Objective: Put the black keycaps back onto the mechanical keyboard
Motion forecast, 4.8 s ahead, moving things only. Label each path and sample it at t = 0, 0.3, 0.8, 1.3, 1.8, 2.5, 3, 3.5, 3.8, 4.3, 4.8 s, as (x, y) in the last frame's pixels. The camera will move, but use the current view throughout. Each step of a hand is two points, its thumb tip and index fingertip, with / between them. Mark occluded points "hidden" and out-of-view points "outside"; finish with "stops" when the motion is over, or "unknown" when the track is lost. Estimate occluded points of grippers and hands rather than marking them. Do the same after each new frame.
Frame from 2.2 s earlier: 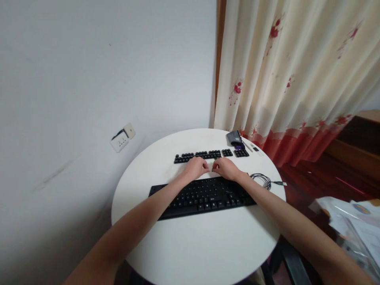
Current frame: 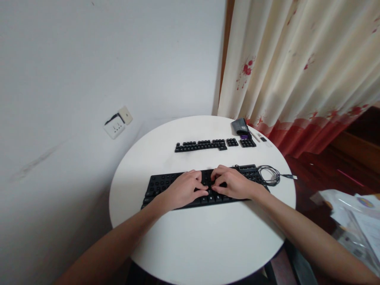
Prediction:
wide black keycap: (223, 149) (223, 149) (223, 149) (223, 149) (223, 151) (227, 158) (216, 188) stops
left hand: (208, 194)/(207, 193) (205, 183)/(212, 184) (205, 188)/(213, 190) (204, 182)/(211, 184) (203, 181)/(211, 184) (205, 185)/(214, 187) (205, 187)/(215, 189) (208, 186)/(218, 184) (210, 187)/(221, 185) (211, 189)/(219, 187) (213, 192)/(219, 189)
right hand: (214, 190)/(216, 192) (220, 174)/(214, 176) (226, 166)/(219, 169) (231, 150)/(227, 149) (225, 152)/(224, 152) (228, 161)/(227, 160) (221, 186)/(217, 188) (222, 186)/(216, 188) (222, 186)/(217, 188) (223, 187)/(219, 190) (224, 190)/(221, 191)

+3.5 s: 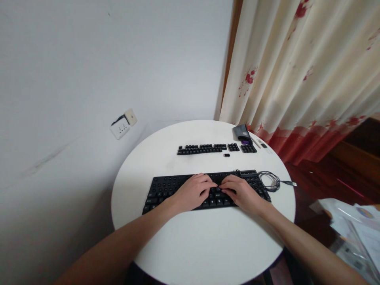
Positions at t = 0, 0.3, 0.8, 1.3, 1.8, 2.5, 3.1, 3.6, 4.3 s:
small black keycap: hidden hidden hidden hidden hidden hidden hidden (255, 150) (248, 153)
left hand: (210, 189)/(219, 188) (211, 190)/(222, 189) (213, 192)/(221, 191) (214, 195)/(221, 192) (218, 195)/(223, 190) (218, 198)/(223, 194) (218, 194)/(223, 190) (245, 150)/(245, 148) (246, 151)/(244, 154)
right hand: (224, 190)/(218, 191) (224, 189)/(219, 191) (224, 190)/(220, 193) (225, 194)/(222, 195) (244, 175)/(238, 174) (225, 193)/(224, 196) (232, 189)/(227, 188) (256, 151)/(253, 148) (250, 153)/(248, 155)

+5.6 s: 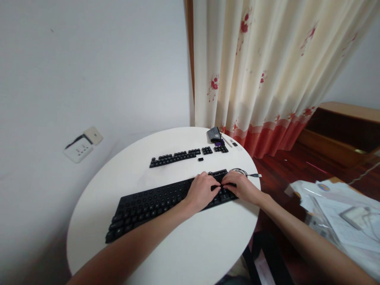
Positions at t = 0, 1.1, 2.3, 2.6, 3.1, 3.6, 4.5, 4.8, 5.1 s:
small black keycap: hidden hidden hidden (224, 150) (223, 154) (228, 176) (230, 185) hidden hidden
long black keycap: hidden hidden hidden (226, 149) (228, 154) (233, 159) (233, 181) (232, 181) (230, 181)
left hand: (220, 188)/(221, 187) (219, 192)/(220, 191) (221, 151)/(224, 150) (224, 151)/(225, 150) (224, 154)/(224, 156) (227, 175)/(229, 175) (232, 188)/(230, 190) (230, 188)/(230, 188) (230, 188)/(230, 187)
right hand: (224, 186)/(221, 187) (227, 187)/(222, 187) (233, 160)/(229, 157) (230, 150)/(226, 148) (229, 155)/(227, 156) (233, 160)/(232, 158) (234, 183)/(231, 178) (234, 183)/(230, 179) (233, 182)/(226, 184)

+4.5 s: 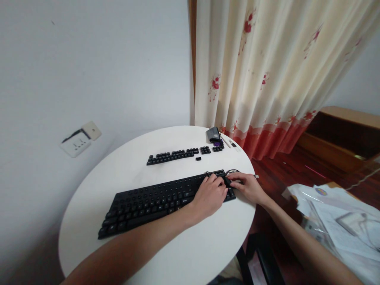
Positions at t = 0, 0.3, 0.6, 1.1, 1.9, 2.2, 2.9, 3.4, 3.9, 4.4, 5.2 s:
black keyboard: (173, 200) (173, 200) (173, 200) (173, 200) (173, 200) (176, 199) (195, 196) stops
small black keycap: hidden hidden hidden hidden hidden hidden hidden hidden (153, 165) (153, 165) (158, 188)
left hand: (228, 189)/(225, 191) (226, 189)/(226, 188) (226, 189)/(226, 188) (225, 190)/(225, 187) (131, 183)/(134, 180) (118, 199)/(120, 189) (147, 162)/(146, 154) (147, 162)/(148, 161) (148, 165)/(150, 163) (148, 167)/(150, 166) (149, 171)/(151, 169)
right hand: (230, 183)/(227, 179) (230, 183)/(227, 179) (229, 183)/(222, 185) (233, 187)/(226, 179) (206, 193)/(200, 186) (191, 214)/(184, 194) (200, 161)/(200, 159) (184, 166)/(184, 170) (158, 164)/(157, 165) (152, 165)/(155, 167) (157, 188)/(155, 189)

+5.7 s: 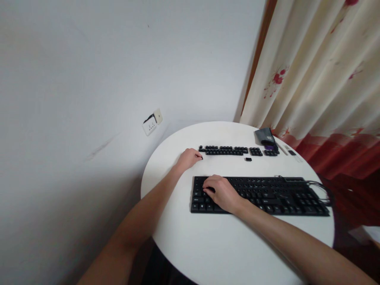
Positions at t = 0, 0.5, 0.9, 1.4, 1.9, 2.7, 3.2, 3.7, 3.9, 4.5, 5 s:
black Tab keycap: (201, 158) (202, 159) (195, 186) (197, 189) stops
left hand: (201, 158)/(202, 158) (202, 161)/(203, 160) (193, 188)/(196, 185) (197, 189)/(201, 189) (195, 193)/(201, 189) (197, 196)/(203, 191) (197, 179)/(200, 179) (204, 147)/(208, 147) (202, 151)/(205, 150) (207, 156)/(209, 154) (206, 158)/(207, 158)
right hand: (204, 190)/(202, 192) (207, 192)/(202, 194) (207, 193)/(202, 193) (207, 192)/(201, 193) (210, 193)/(202, 194) (209, 192)/(202, 193) (212, 190)/(204, 189) (223, 177)/(217, 178) (223, 179)/(217, 180) (223, 178)/(216, 178) (215, 157)/(213, 156)

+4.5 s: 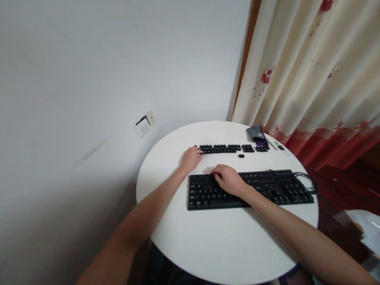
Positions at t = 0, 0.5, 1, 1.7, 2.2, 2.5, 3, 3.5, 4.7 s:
small black keycap: (202, 153) (200, 156) (200, 157) (203, 167) (206, 183) stops
small black keycap: hidden (205, 152) (205, 155) (216, 172) (211, 183) (210, 183) stops
left hand: (202, 155)/(204, 153) (200, 157)/(201, 157) (199, 159)/(200, 158) (203, 168)/(203, 167) (205, 188)/(208, 184) (205, 189)/(208, 184) (205, 187)/(207, 184) (205, 189)/(208, 184) (203, 187)/(203, 182)
right hand: (217, 175)/(211, 176) (210, 155)/(207, 155) (206, 155)/(205, 157) (216, 172)/(215, 172) (212, 185)/(210, 185) (211, 186)/(209, 186) (210, 187)/(209, 188) (210, 186)/(208, 189) (217, 187)/(209, 190)

